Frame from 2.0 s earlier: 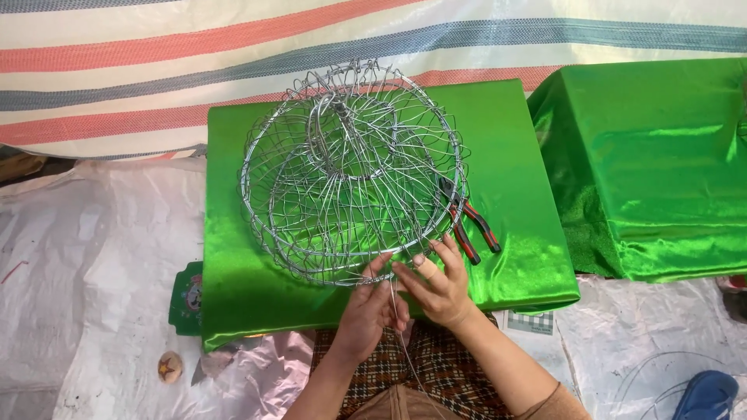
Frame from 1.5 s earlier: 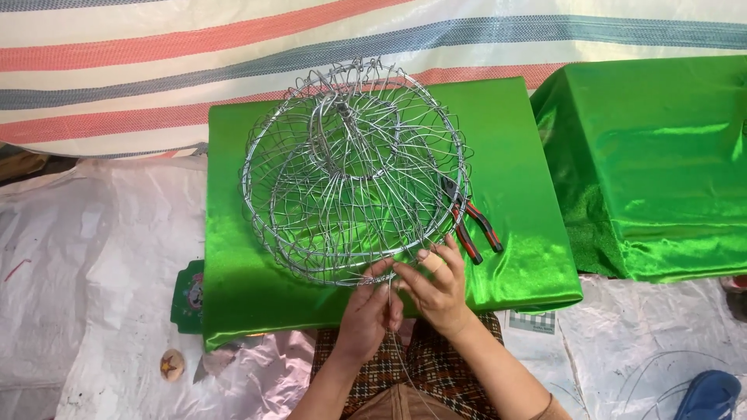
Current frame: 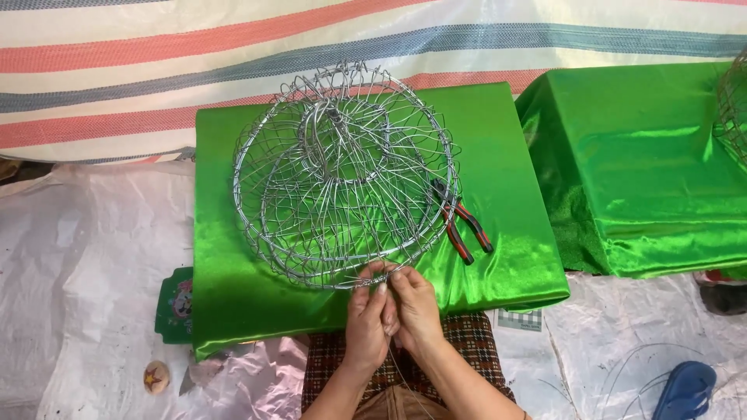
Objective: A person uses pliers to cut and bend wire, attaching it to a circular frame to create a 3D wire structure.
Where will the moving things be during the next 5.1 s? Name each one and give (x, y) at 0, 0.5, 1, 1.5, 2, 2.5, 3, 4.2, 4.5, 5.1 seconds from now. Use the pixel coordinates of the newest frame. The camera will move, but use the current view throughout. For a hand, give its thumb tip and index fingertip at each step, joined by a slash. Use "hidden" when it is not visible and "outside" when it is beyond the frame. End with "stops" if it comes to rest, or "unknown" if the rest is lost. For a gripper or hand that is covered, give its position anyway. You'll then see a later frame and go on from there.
red and black pliers: (456, 218) (456, 218) (456, 218) (456, 218) (456, 218) (458, 217) (461, 222) (482, 319) (463, 301) (463, 273)
long thin wire strand: (391, 350) (387, 354) (383, 363) (377, 361) (379, 361) (397, 364) (401, 365) (405, 361) (405, 361) (397, 325)
left hand: (396, 298)/(392, 270) (396, 291)/(388, 260) (377, 294)/(372, 258) (375, 294)/(374, 264) (376, 294)/(381, 277) (380, 293)/(390, 275) (384, 291)/(394, 292) (393, 295)/(408, 289) (398, 297)/(412, 271) (393, 294)/(403, 273)
right hand: (402, 265)/(400, 269) (392, 265)/(395, 283) (387, 287)/(370, 265) (378, 285)/(365, 270) (387, 289)/(389, 312) (454, 235)/(467, 231) (416, 283)/(426, 273) (483, 360)/(482, 345) (462, 331)/(459, 314) (398, 337)/(396, 333)

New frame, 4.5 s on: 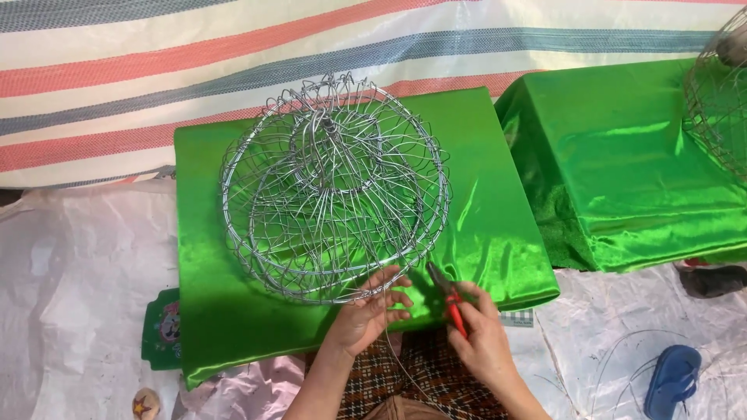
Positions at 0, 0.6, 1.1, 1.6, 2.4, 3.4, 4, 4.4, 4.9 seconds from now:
round silver wire basket: (334, 190) (334, 190) (333, 190) (333, 194) (337, 195) (348, 189) stops
red and black pliers: (451, 299) (449, 270) (449, 270) (449, 270) (449, 270) (460, 269) (420, 352) (401, 349) (401, 345)
long thin wire strand: (397, 362) (387, 327) (390, 320) (398, 316) (406, 312) (421, 346) (405, 326) (436, 339) (439, 340)
left hand: (387, 299)/(399, 271) (381, 296)/(390, 274) (379, 297)/(388, 285) (380, 307)/(388, 288) (368, 301)/(388, 294) (400, 305)/(394, 286) (399, 308)/(388, 284) (404, 309)/(387, 290) (399, 319)/(386, 284)
right hand: (451, 328)/(448, 311) (388, 338)/(386, 334) (389, 319)/(386, 330) (404, 318)/(395, 326) (415, 316)/(398, 320) (468, 282)/(467, 280) (456, 398)/(435, 374) (437, 387)/(395, 362) (445, 373)/(395, 341)

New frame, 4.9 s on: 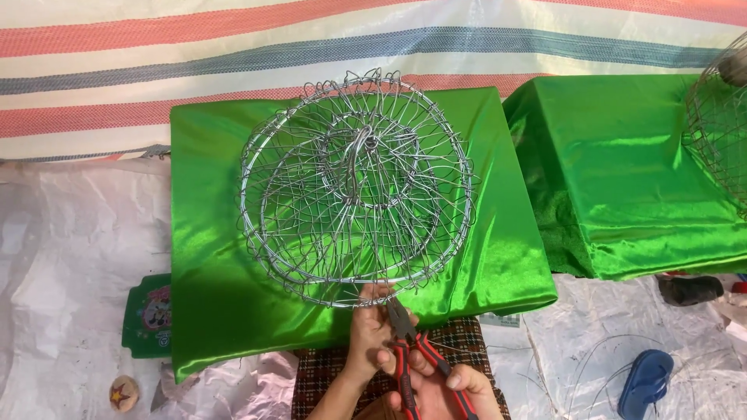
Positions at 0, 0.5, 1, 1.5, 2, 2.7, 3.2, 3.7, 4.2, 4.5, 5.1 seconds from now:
red and black pliers: (416, 352) (434, 346) (442, 330) (416, 319) (411, 319) (403, 303) (400, 303) (408, 303) (446, 332) (424, 321) (436, 316)
long thin wire strand: (444, 345) (413, 335) (423, 365) (419, 369) (419, 379) (417, 387) (416, 380) (414, 380) (418, 378) (418, 371) (414, 374)
left hand: (404, 323)/(389, 287) (406, 318)/(397, 296) (398, 318)/(386, 290) (400, 319)/(388, 289) (391, 319)/(382, 296) (385, 315)/(376, 288) (384, 307)/(378, 282) (380, 301)/(381, 283) (382, 307)/(385, 304) (380, 304)/(381, 281) (380, 307)/(385, 298)
right hand: (453, 380)/(401, 346) (456, 408)/(420, 366) (479, 336)/(455, 317) (468, 320)/(467, 307) (471, 322)/(453, 305) (467, 309)/(437, 283) (439, 311)/(443, 290) (440, 306)/(438, 283) (462, 357)/(444, 324) (449, 361)/(414, 320) (464, 341)/(454, 342)

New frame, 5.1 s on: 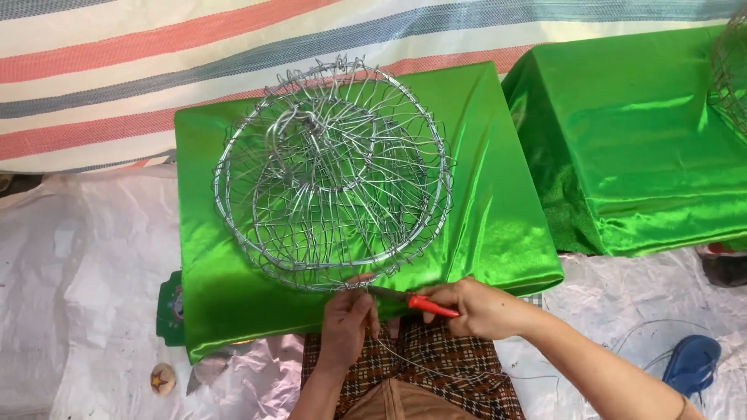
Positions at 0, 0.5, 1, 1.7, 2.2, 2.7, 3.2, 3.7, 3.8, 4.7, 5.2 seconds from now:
red and black pliers: (416, 302) (426, 308) (418, 289) (415, 287) (414, 284) (413, 283) (409, 290) (405, 292) (405, 295) (426, 320) (378, 314)
long thin wire strand: (403, 360) (403, 366) (379, 367) (378, 373) (379, 371) (378, 370) (373, 370) (368, 368) (368, 367) (378, 365) (388, 381)
left hand: (368, 295)/(374, 286) (375, 302)/(382, 297) (368, 299)/(370, 312) (366, 300)/(367, 304) (366, 298)/(367, 302) (365, 296)/(363, 304) (362, 296)/(365, 296) (355, 299)/(360, 298) (355, 299)/(361, 289) (365, 299)/(366, 288) (356, 291)/(363, 313)
right hand: (454, 327)/(443, 328) (463, 339)/(431, 325) (450, 291)/(424, 275) (450, 275)/(414, 264) (452, 273)/(409, 265) (442, 270)/(407, 264) (442, 286)/(435, 276) (446, 302)/(440, 295) (450, 309)/(437, 302) (429, 373)/(427, 368) (388, 354)/(377, 350)

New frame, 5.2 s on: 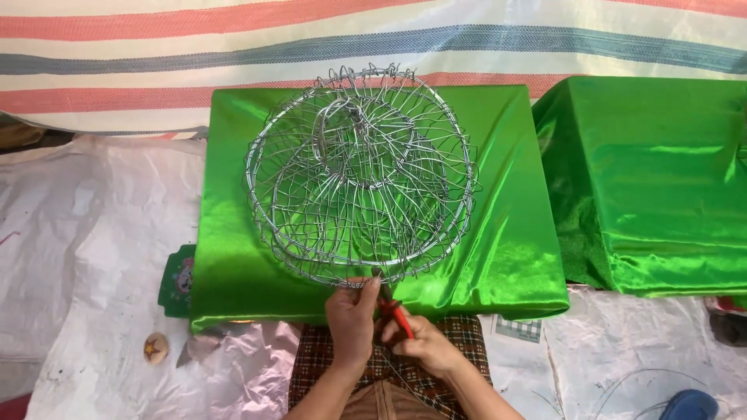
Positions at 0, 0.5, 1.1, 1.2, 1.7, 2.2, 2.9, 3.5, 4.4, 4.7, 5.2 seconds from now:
long thin wire strand: (397, 373) (401, 365) (402, 365) (403, 364) (404, 365) (406, 364) (407, 365) (404, 367) (398, 370) (398, 367) (379, 348)
left hand: (376, 282)/(380, 304) (371, 275)/(370, 292) (366, 280)/(363, 302) (367, 281)/(363, 306) (367, 282)/(366, 311) (366, 279)/(370, 303) (361, 286)/(367, 317) (357, 281)/(362, 267) (369, 291)/(370, 278) (365, 288)/(356, 259) (366, 284)/(369, 265)
right hand: (397, 349)/(387, 343) (398, 347)/(387, 341) (399, 344)/(388, 332) (401, 344)/(390, 335) (405, 343)/(395, 335) (408, 345)/(399, 339) (414, 343)/(405, 341) (434, 345)/(427, 338) (412, 335)/(407, 305) (408, 322)/(405, 296) (402, 302)/(402, 287)

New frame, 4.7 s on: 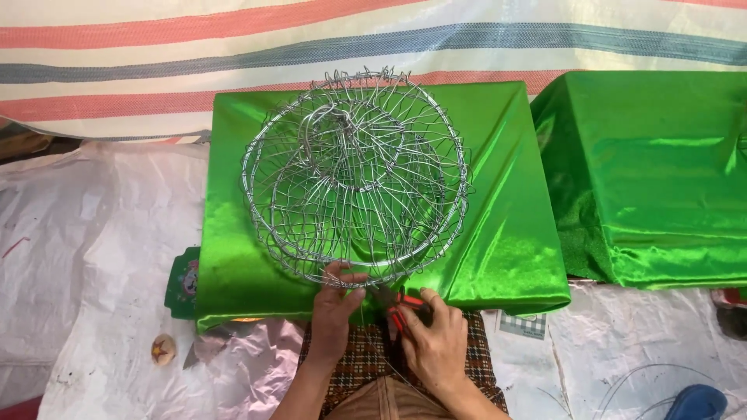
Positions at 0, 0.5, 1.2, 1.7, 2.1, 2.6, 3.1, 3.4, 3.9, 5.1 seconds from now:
red and black pliers: (398, 306) (397, 300) (409, 307) (411, 316) (431, 319) (420, 300) (417, 299) (415, 298) (409, 298) (415, 303)
long thin wire strand: (394, 371) (376, 352) (374, 355) (377, 356) (392, 362) (392, 365) (391, 366) (393, 366) (392, 368) (400, 365)
left hand: (362, 292)/(352, 263) (362, 289)/(365, 269) (365, 291)/(366, 282) (365, 291)/(365, 290) (360, 288)/(361, 283) (365, 285)/(365, 283) stops
right hand: (405, 325)/(402, 300) (400, 306)/(399, 291) (452, 326)/(436, 322) (450, 350)/(436, 350) (447, 344)/(443, 322) (445, 307)/(439, 294) (440, 301)/(429, 285) (439, 300)/(426, 284) (436, 297)/(420, 287) (436, 316)/(446, 307)

